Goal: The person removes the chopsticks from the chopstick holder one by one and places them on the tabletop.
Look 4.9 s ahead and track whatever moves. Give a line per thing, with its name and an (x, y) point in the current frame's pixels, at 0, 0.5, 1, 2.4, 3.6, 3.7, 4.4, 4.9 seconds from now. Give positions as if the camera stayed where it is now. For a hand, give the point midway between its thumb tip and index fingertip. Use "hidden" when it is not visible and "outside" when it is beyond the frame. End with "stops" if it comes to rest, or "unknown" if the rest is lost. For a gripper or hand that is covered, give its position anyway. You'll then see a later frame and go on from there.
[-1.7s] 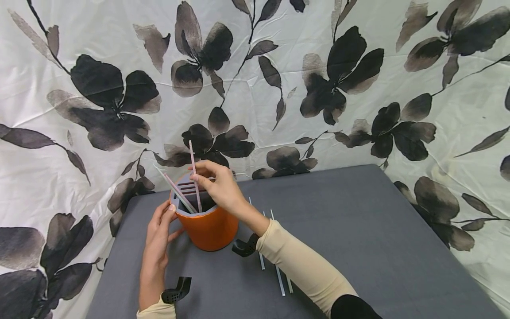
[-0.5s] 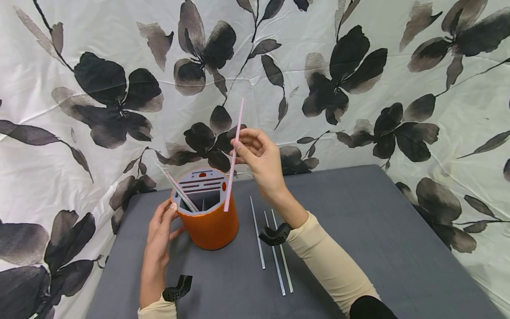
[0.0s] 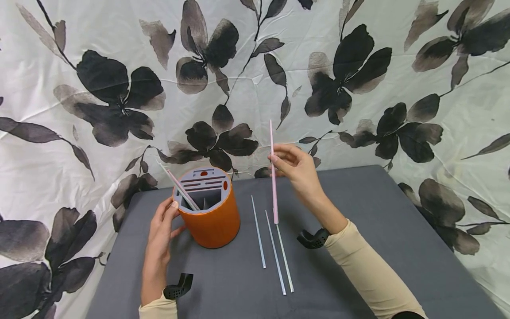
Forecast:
pink chopstick: (273, 172) (293, 201) (298, 219) (302, 245) (294, 220) stops
right hand: (277, 154) (294, 181) (299, 199) (302, 226) (288, 198) (284, 195) (235, 178) (209, 176)

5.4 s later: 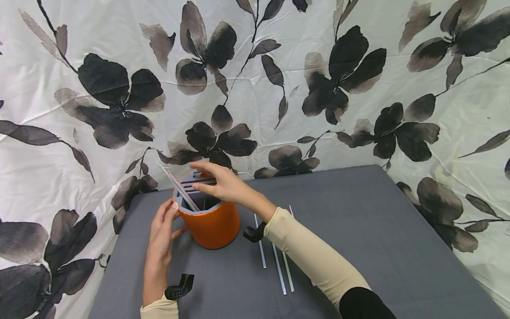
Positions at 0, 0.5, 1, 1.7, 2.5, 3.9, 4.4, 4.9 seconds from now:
pink chopstick: (182, 190) (182, 190) (180, 191) (185, 190) (203, 163) (280, 200) (286, 226) (286, 241)
right hand: (196, 177) (183, 191) (183, 197) (185, 191) (204, 147) (281, 176) (286, 201) (285, 217)

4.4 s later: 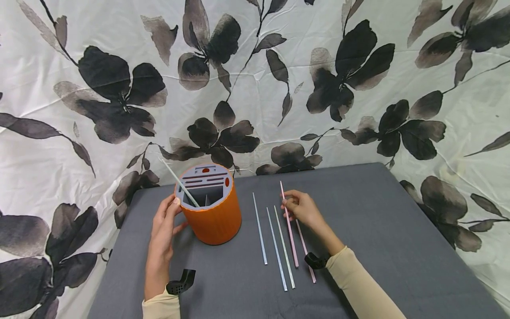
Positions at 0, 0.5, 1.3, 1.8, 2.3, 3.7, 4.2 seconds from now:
pink chopstick: (289, 224) (289, 239) (291, 241) (293, 241) (287, 217) stops
right hand: (289, 199) (287, 214) (290, 216) (291, 215) (284, 209) (211, 182) (190, 184)

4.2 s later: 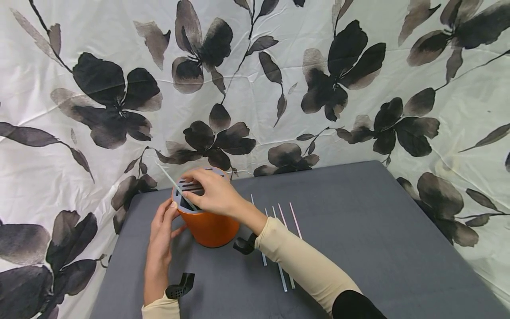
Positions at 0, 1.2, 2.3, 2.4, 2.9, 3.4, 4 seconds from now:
pale green chopstick: (176, 186) (174, 189) (206, 159) (211, 154) (241, 149) (267, 162) (287, 189)
right hand: (187, 187) (182, 196) (209, 155) (215, 148) (248, 139) (272, 151) (291, 178)

